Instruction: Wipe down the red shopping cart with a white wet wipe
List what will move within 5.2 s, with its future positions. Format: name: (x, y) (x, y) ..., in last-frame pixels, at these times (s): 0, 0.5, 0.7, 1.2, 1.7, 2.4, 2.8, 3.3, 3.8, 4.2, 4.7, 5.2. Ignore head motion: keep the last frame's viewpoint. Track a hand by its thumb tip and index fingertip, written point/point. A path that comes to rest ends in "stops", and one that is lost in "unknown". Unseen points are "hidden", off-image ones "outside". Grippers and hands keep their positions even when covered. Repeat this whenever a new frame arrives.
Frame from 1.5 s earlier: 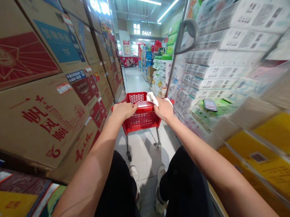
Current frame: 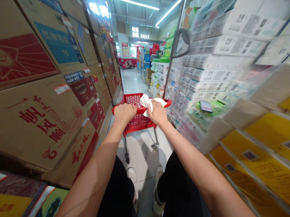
white wet wipe: (150, 102) (149, 107) (146, 107) (146, 108) (162, 93) (159, 101) (153, 103) (160, 101) (146, 103) (158, 101) (158, 102) (147, 103)
right hand: (148, 107)/(148, 102) (146, 113)/(147, 103) (143, 114)/(143, 103) (146, 111)/(145, 103) (167, 92)/(164, 94) (147, 110)/(145, 102) (149, 107)/(146, 100) (160, 102)/(158, 102) (138, 113)/(134, 103) (157, 103)/(156, 101) (156, 103)/(156, 102) (139, 109)/(137, 102)

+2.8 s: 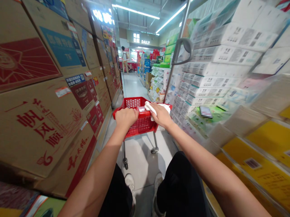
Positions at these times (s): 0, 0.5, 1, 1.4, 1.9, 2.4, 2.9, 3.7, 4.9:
white wet wipe: (155, 108) (161, 106) (148, 108) (159, 107) (159, 107) (149, 108) (156, 108) (155, 110) (160, 112)
right hand: (151, 112)/(148, 105) (161, 108)/(159, 107) (139, 118)/(136, 108) (158, 109)/(158, 106) (158, 109)/(158, 107) (140, 114)/(139, 107) (157, 106)/(157, 106) (156, 107)/(155, 106) (161, 111)/(161, 110)

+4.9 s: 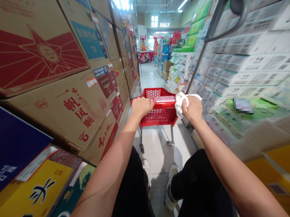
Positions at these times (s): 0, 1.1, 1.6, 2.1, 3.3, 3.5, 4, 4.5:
white wet wipe: (181, 102) (185, 101) (183, 102) (173, 103) (167, 102) (170, 104) (180, 102) (176, 103)
left hand: (152, 100)/(148, 104) (153, 99)/(148, 103) (153, 99)/(149, 103) (154, 99)/(149, 104) (151, 99)/(150, 95) (150, 100)/(146, 92) (150, 100)/(148, 100) (146, 100)/(145, 102)
right hand: (183, 101)/(182, 101) (190, 94)/(187, 97) (188, 95)/(185, 99) (187, 96)/(178, 91) (162, 104)/(163, 97) (153, 102)/(156, 98) (172, 97)/(173, 93) (172, 97)/(172, 93)

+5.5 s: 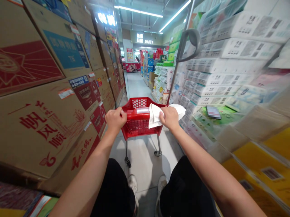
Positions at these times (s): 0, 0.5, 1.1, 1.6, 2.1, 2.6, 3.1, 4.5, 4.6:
red shopping cart: (142, 118) (140, 120) (139, 119) (138, 119) (137, 121) (140, 124) (142, 123) (132, 126) (133, 127)
white wet wipe: (161, 115) (161, 117) (154, 120) (158, 117) (156, 106) (154, 123) (138, 129) (155, 128) (152, 132)
left hand: (122, 112)/(122, 115) (118, 113)/(119, 115) (108, 111)/(111, 112) (143, 120)/(140, 120) (131, 119)/(129, 123) (113, 121)/(113, 127) (108, 120)/(107, 126) (134, 128)/(129, 128) (134, 129)/(130, 128)
right hand: (161, 112)/(161, 111) (162, 114)/(162, 113) (155, 116)/(154, 117) (163, 116)/(158, 115) (157, 105)/(154, 106) (154, 119)/(154, 123) (140, 124)/(140, 125) (155, 125)/(156, 128) (146, 126)/(147, 129)

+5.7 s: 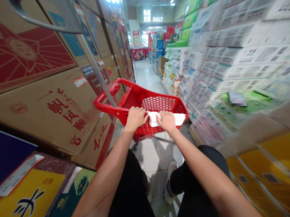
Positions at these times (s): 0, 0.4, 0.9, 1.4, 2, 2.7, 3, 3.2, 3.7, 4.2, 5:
white wet wipe: (163, 119) (166, 118) (173, 116) (167, 120) (162, 119) (166, 117) (174, 117) (175, 117) (171, 118) (178, 117) (160, 117)
left hand: (148, 115)/(145, 115) (150, 114)/(148, 114) (150, 114)/(146, 114) (148, 114)/(144, 114) (148, 114)/(145, 114) (150, 113)/(148, 114) (152, 113)/(148, 113) (153, 113)/(149, 114) (153, 113)/(148, 114) (148, 110)/(143, 106) (144, 111)/(138, 111)
right hand: (157, 115)/(160, 116) (159, 115)/(162, 115) (170, 116)/(173, 116) (162, 117)/(165, 117) (152, 113)/(155, 115) (152, 109)/(154, 114) (170, 113)/(173, 116) (170, 112)/(172, 116) (167, 113)/(170, 116) (178, 114)/(180, 117) (149, 114)/(153, 114)

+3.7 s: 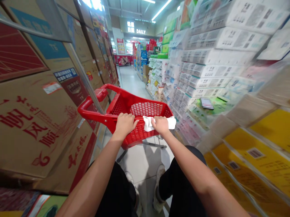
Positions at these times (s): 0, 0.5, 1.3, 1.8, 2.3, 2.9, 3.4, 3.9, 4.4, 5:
white wet wipe: (156, 123) (162, 122) (146, 123) (160, 123) (145, 122) (162, 121) (151, 122) (155, 122) (162, 122) (150, 123)
left hand: (138, 120)/(133, 121) (133, 117)/(128, 114) (130, 119)/(123, 119) (131, 119)/(123, 119) (131, 118)/(124, 118) (131, 119)/(123, 118) (132, 118)/(125, 118) (131, 118)/(125, 118) (131, 122)/(123, 118) (130, 123)/(122, 119)
right hand: (152, 119)/(155, 122) (162, 119)/(165, 122) (135, 121)/(138, 121) (157, 122)/(159, 122) (134, 119)/(138, 119) (159, 121)/(163, 121) (142, 120)/(147, 120) (148, 121)/(153, 121) (155, 120)/(160, 121) (142, 122)/(148, 122)

